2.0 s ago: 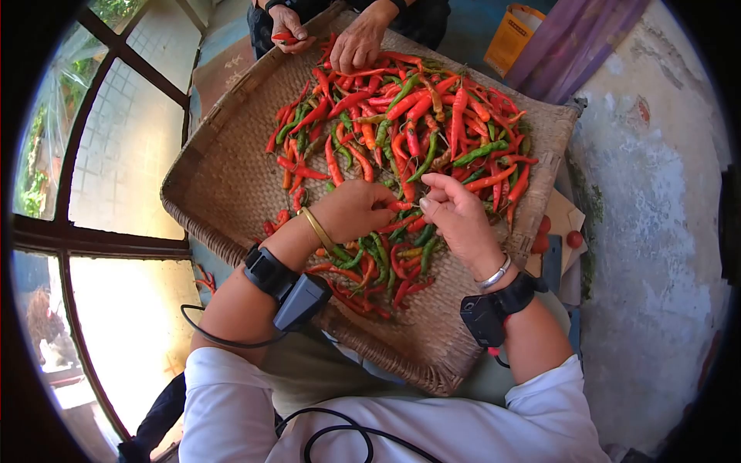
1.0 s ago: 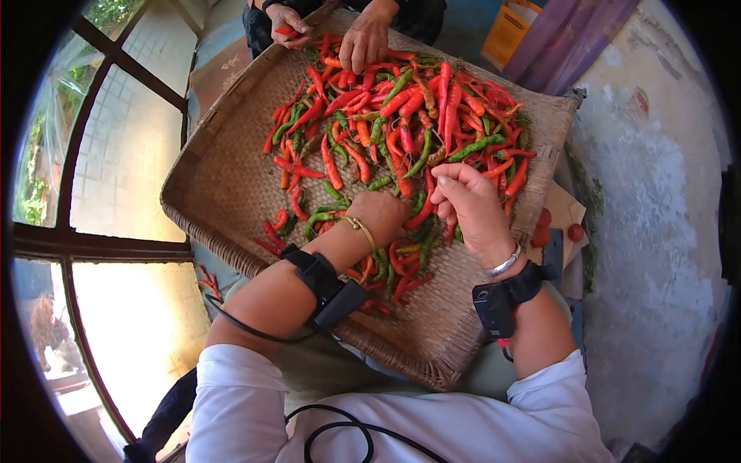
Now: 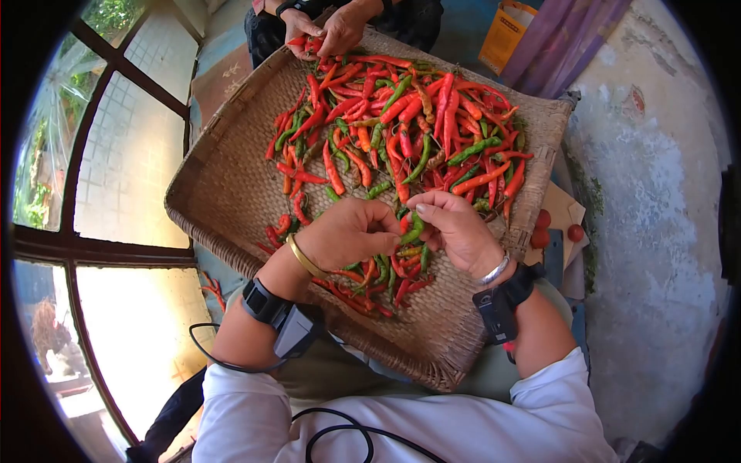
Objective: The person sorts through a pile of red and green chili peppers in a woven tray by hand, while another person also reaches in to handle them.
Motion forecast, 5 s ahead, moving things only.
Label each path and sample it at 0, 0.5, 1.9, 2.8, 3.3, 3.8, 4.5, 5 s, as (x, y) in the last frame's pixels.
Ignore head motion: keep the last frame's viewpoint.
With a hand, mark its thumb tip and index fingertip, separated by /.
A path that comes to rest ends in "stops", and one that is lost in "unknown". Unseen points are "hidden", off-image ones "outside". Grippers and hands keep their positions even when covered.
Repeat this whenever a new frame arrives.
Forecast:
light green chili pepper: (413, 229) (400, 194) hidden hidden hidden hidden hidden hidden
slender red chili pepper: (415, 215) (415, 215) (409, 251) hidden hidden hidden hidden hidden
plump red chili pepper: hidden hidden hidden hidden (421, 203) (421, 213) (393, 214) (375, 215)
left hand: (398, 242)/(396, 240) (392, 224)/(384, 223) (436, 229)/(418, 211) (394, 199)/(409, 189) (413, 206)/(420, 197) (414, 247)/(402, 250) (377, 200)/(376, 189) (278, 405)/(276, 393)
right hand: (420, 207)/(409, 203) (450, 183)/(442, 176) (431, 202)/(427, 200) (455, 186)/(447, 180) (437, 199)/(439, 187) (444, 194)/(438, 193) stops

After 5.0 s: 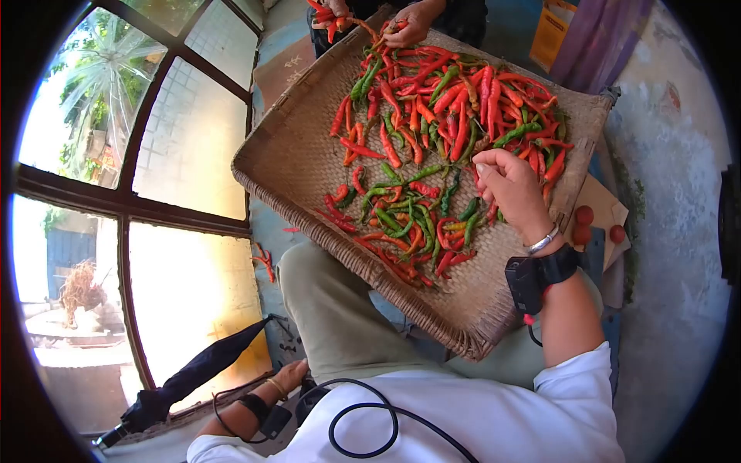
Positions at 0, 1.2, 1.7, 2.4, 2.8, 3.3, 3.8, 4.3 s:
dark green chili pepper: (469, 210) (469, 210) (469, 210) (467, 196) (465, 187) hidden hidden hidden
left hand: (307, 367)/(308, 357) (272, 372)/(277, 365) (442, 223)/(445, 209) (470, 216)/(459, 206) (466, 191)/(465, 194) (366, 84)/(362, 74) (246, 201)/(240, 204) (296, 376)/(292, 378)
right hand: (480, 165)/(475, 164) (483, 171)/(481, 165) (508, 165)/(502, 160) (478, 168)/(477, 163) (477, 168)/(476, 159) (480, 154)/(474, 157) (468, 162)/(464, 163) (453, 177)/(450, 178)

